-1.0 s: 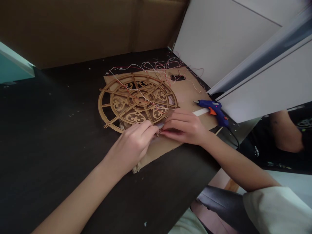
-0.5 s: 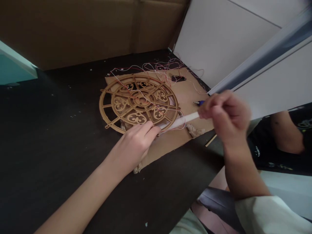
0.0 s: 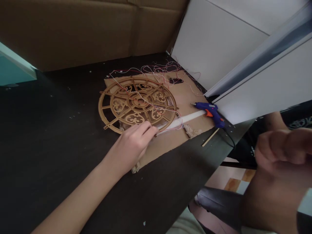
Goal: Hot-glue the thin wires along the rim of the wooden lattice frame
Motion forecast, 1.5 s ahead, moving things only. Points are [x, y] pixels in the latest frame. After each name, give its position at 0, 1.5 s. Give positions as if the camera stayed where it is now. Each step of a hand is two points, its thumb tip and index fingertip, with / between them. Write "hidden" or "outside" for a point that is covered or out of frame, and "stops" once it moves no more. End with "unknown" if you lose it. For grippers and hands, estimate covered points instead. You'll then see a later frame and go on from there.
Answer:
thin red and white wires: [149, 99] [121, 129]
left hand: [148, 137]/[155, 137] [85, 139]/[84, 146]
right hand: outside/[297, 146] [149, 117]/[162, 129]

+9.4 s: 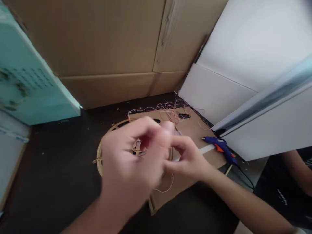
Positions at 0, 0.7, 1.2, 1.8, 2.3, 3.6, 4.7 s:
thin red and white wires: [163, 112] [163, 112] [163, 112] [147, 150] [149, 155] [177, 117] [158, 132]
left hand: [158, 132]/[168, 143] [193, 147]/[195, 159] [166, 135]/[164, 145] outside [199, 211]/[197, 207] [192, 200]/[187, 174] [163, 178]/[164, 176]

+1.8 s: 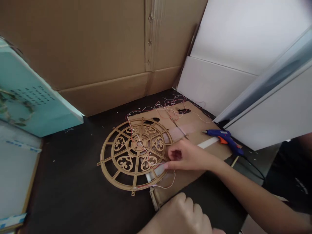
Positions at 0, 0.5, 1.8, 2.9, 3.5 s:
thin red and white wires: [149, 148] [151, 152] [175, 112] [158, 129] [166, 120]
left hand: [227, 232]/[201, 227] [202, 203]/[200, 199] [196, 192]/[189, 168] [165, 173]/[166, 171] [166, 156]/[167, 151]
right hand: [165, 168]/[175, 164] [169, 167]/[172, 166] [175, 91]/[175, 93] [159, 150]/[156, 152] [167, 132]/[166, 135]

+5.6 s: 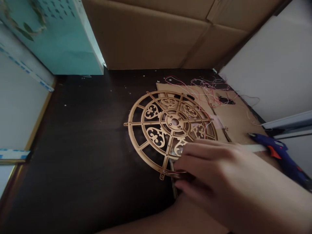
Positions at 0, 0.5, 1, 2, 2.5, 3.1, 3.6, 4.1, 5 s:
blue hot glue gun: [275, 150] [275, 150] [275, 150] [280, 145] [282, 153] [267, 160] [260, 160] [256, 157] [255, 156]
thin red and white wires: [207, 107] [206, 113] [208, 112] [215, 108] [226, 111] [228, 120] [227, 118] [231, 118] [234, 117]

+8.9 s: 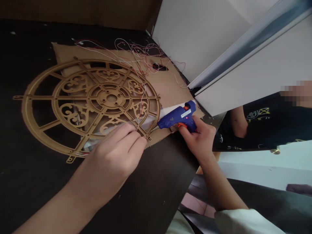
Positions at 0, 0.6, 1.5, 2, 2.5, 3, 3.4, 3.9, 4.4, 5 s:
blue hot glue gun: [181, 116] [179, 117] [180, 118] [181, 119] [181, 119] [182, 119] [187, 108] [190, 100] [191, 96] [191, 96]
thin red and white wires: [145, 86] [145, 88] [144, 88] [144, 89] [143, 89] [142, 90] [141, 90] [139, 89] [137, 80] [140, 76]
left hand: [138, 145]/[145, 147] [140, 145]/[145, 147] [139, 145]/[144, 146] [141, 146]/[143, 147] [141, 146]/[144, 146] [140, 146]/[143, 148] [135, 146]/[142, 149] [132, 148]/[138, 156] [139, 147]/[141, 146] [133, 142]/[136, 136]
right hand: [180, 125]/[186, 129] [179, 126]/[186, 129] [180, 126]/[186, 129] [181, 126]/[186, 126] [180, 127]/[187, 128] [180, 127]/[187, 128] [180, 117]/[192, 125] [178, 105]/[183, 100] [136, 117]/[132, 122] [133, 109]/[134, 114]

